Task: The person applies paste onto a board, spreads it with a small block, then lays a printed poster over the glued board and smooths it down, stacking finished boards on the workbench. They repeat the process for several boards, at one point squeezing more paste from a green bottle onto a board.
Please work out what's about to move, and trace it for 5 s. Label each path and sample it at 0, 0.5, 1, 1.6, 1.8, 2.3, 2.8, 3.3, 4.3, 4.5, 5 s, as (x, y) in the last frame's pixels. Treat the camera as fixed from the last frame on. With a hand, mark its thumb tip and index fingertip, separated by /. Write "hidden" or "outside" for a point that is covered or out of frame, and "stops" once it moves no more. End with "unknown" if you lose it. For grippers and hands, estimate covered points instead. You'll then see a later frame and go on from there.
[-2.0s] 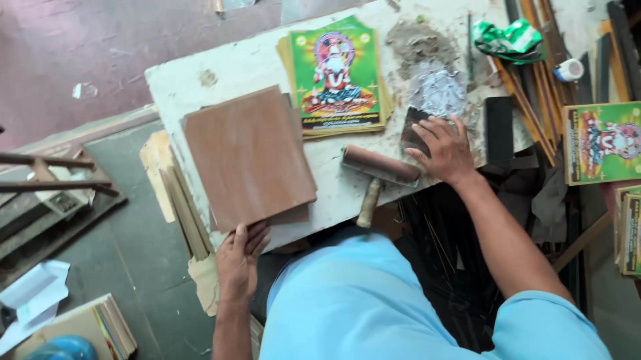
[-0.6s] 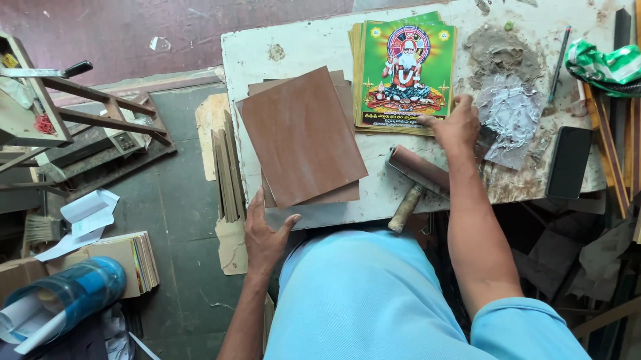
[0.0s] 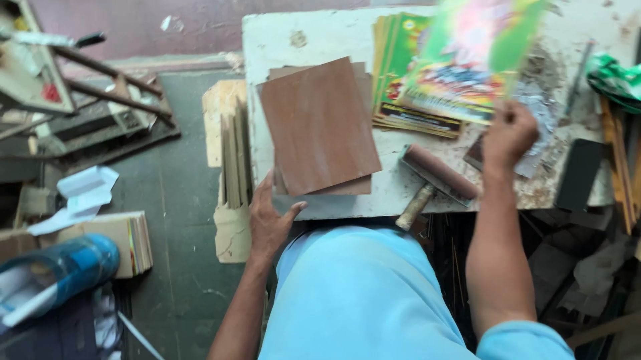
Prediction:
green printed poster: (473, 52) (347, 98) (311, 121) (311, 125) (311, 125) (310, 125) (310, 132) (313, 132) (314, 135) (313, 133) (306, 125)
hand roller with wooden handle: (434, 181) (434, 181) (434, 181) (434, 181) (434, 181) (434, 181) (434, 181) (434, 181) (434, 181) (434, 181) (421, 160)
left hand: (305, 204)/(267, 171) (283, 191)/(267, 171) (275, 183)/(273, 183) (273, 184)/(269, 185) (273, 184)/(268, 185) (274, 183)/(268, 185) (277, 186)/(269, 184) (278, 185)/(272, 186) (260, 93)/(254, 98) (258, 93)/(253, 98) (276, 152)/(257, 131)
right hand: (500, 102)/(500, 103) (393, 149)/(394, 144) (361, 162)/(363, 159) (359, 166)/(368, 164) (359, 165)/(369, 163) (359, 163)/(369, 163) (364, 168)/(373, 169) (367, 170)/(374, 171) (342, 80)/(355, 78) (341, 78)/(354, 76) (419, 180)/(404, 172)

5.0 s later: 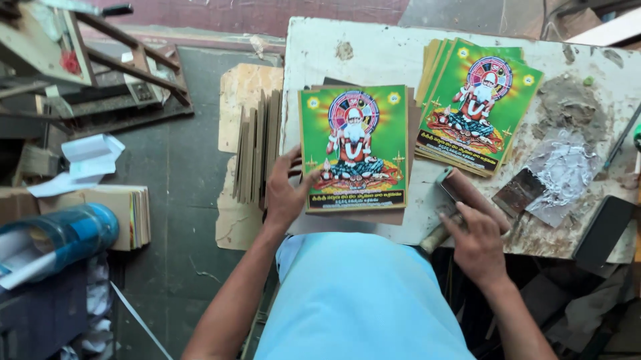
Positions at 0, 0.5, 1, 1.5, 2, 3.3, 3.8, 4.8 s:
hand roller with wooden handle: (467, 204) (470, 239) (391, 189) (391, 95) (358, 225) (294, 218) (292, 104) (448, 77)
left hand: (319, 172)/(301, 145) (323, 219)/(300, 185) (322, 201)/(302, 166) (325, 209)/(304, 174) (307, 220)/(291, 180) (340, 249)/(346, 224) (350, 227)/(340, 194) (375, 177)/(368, 137)
right hand: (461, 225)/(447, 214) (506, 227)/(508, 235) (385, 175)/(390, 182) (388, 81)/(391, 92) (350, 191)/(353, 199) (296, 178)/(297, 166) (294, 51)/(302, 60) (485, 42)/(485, 52)

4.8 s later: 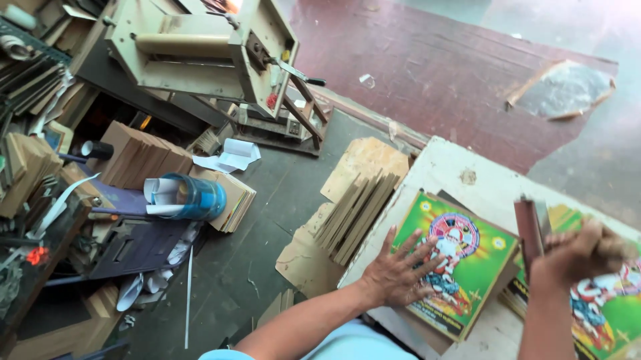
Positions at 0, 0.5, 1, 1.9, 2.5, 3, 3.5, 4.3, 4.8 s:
green printed poster: (453, 262) (453, 262) (453, 262) (453, 280) outside outside outside stops
hand roller with wooden handle: (541, 243) (516, 250) (486, 355) (460, 356) stops
green plastic glue pouch: outside outside outside outside outside outside outside outside (438, 334)
left hand: (434, 291)/(443, 254) (434, 293)/(437, 252) (427, 279)/(427, 242) (415, 266)/(412, 254) (443, 306)/(441, 290) (433, 288)/(431, 276) (450, 323)/(452, 309) outside/(462, 325) outside/(447, 353)
right hand: (590, 230)/(588, 238) (547, 229)/(543, 239) (528, 359)/outside outside outside outside outside outside/(593, 356) (410, 328)/(433, 296)

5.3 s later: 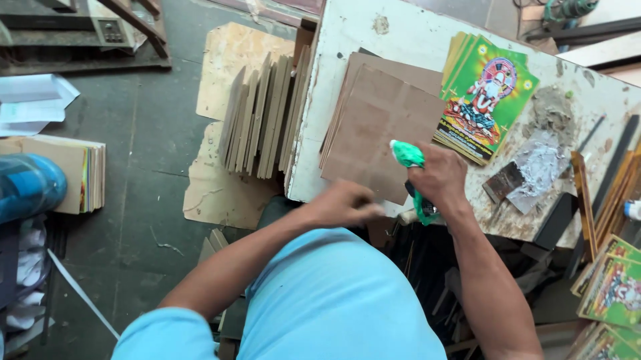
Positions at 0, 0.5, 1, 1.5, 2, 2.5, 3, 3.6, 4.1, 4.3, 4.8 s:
small dark flat scraper: (503, 182) (503, 182) (503, 182) (503, 182) (501, 170) (493, 172) (513, 181) (534, 158) (527, 182) (558, 183) (412, 170)
green plastic glue pouch: (416, 172) (411, 167) (454, 161) (626, 121) (621, 133) stops
brown backing board: (383, 135) (383, 135) (383, 135) (383, 135) (383, 135) (383, 135) (383, 135) (383, 135) (383, 135) (383, 135) (377, 121)
left hand: (379, 213)/(371, 208) (337, 194)/(329, 149) (345, 181)/(329, 144) (352, 180)/(333, 140) (494, 191)/(486, 162) (502, 175)/(480, 161) (519, 179)/(514, 182) (488, 179)/(506, 163) (493, 180)/(509, 164) (476, 185)/(488, 169) (352, 178)/(331, 162)
right hand: (414, 160)/(416, 156) (413, 157)/(410, 153) (446, 163)/(453, 140) (602, 134)/(637, 119) (501, 197)/(520, 181) (498, 195)/(524, 183) (534, 187)/(536, 188) (553, 165)/(551, 154) (549, 187)/(549, 179) (573, 183)/(573, 172) (430, 170)/(422, 163)

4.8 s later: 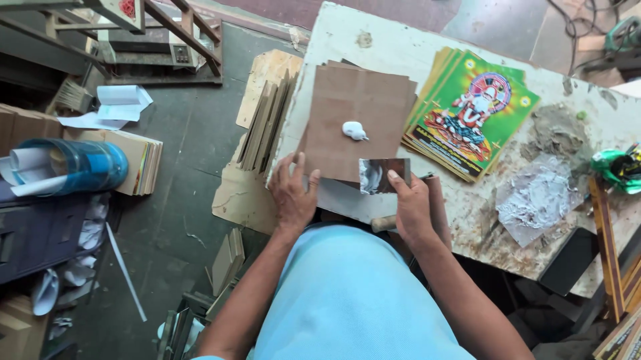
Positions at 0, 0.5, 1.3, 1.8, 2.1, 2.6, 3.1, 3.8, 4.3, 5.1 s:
small dark flat scraper: (384, 176) (363, 178) (295, 99) (231, 144) (227, 148) (314, 87) (290, 134) (346, 111) (304, 141) (298, 156)
brown backing board: (356, 125) (331, 131) (331, 125) (338, 125) (343, 126) (337, 131) (342, 125) (342, 125) (336, 120) (339, 115)
left hand: (317, 173)/(300, 155) (245, 134)/(291, 126) (252, 132)/(296, 123) (265, 134)/(309, 131) (275, 136)/(317, 138) (260, 136)/(315, 137) (262, 134)/(313, 133) (262, 132)/(313, 133) (265, 136)/(313, 136) (273, 139)/(314, 139)
right hand: (391, 174)/(386, 167) (377, 177)/(376, 167) (308, 103)/(305, 95) (256, 148)/(247, 135) (255, 148)/(243, 131) (325, 106)/(326, 114) (314, 133)/(302, 116) (352, 128)/(353, 131) (335, 161)/(322, 140) (325, 176)/(310, 159)

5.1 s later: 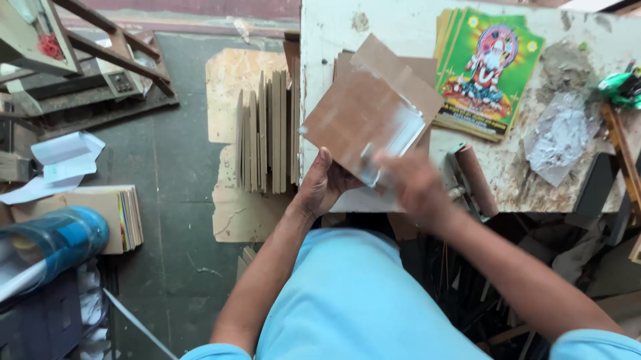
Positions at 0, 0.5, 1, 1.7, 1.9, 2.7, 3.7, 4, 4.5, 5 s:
small dark flat scraper: (373, 163) (380, 201) (444, 97) (364, 182) (392, 131) (319, 159) (372, 123) (374, 151) (394, 132) (390, 147)
brown backing board: (372, 110) (371, 118) (368, 128) (372, 133) (372, 135) (370, 133) (372, 133) (358, 134) (359, 137) (357, 130)
left hand: (322, 152)/(353, 141) (322, 151)/(351, 143) (310, 148)/(344, 143) (308, 153)/(352, 155) (303, 156)/(342, 149) (307, 155)/(338, 144) (302, 159)/(343, 142) (294, 158)/(340, 147) (299, 167)/(342, 152) (316, 168)/(330, 147)
right hand: (394, 175)/(378, 163) (405, 200)/(385, 185) (457, 94)/(453, 86) (381, 183)/(367, 176) (396, 133)/(389, 120) (324, 175)/(314, 162) (380, 122)/(368, 108) (389, 143)/(391, 145) (396, 141)/(389, 126) (396, 162)/(383, 146)

